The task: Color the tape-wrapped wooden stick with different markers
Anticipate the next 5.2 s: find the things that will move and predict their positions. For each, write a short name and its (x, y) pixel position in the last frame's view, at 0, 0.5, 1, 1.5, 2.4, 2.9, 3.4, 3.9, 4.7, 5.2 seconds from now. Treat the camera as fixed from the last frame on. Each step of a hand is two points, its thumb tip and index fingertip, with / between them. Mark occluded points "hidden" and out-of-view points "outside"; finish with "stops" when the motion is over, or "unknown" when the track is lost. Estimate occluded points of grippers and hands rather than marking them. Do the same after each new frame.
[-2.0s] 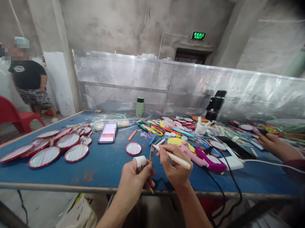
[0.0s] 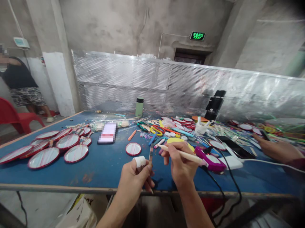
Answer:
cream marker with pink tip: (181, 154) (180, 152) (175, 152) (174, 152) (177, 150) (177, 153) (176, 153) (176, 154) (171, 156) (172, 155)
right hand: (169, 146)/(167, 148) (171, 147)/(169, 146) (165, 147)/(164, 146) (164, 148)/(162, 147) (169, 144)/(166, 148) (167, 145)/(164, 149) (167, 146)/(164, 150) (167, 147)/(164, 150) (162, 148)/(159, 151) (162, 147)/(160, 151)

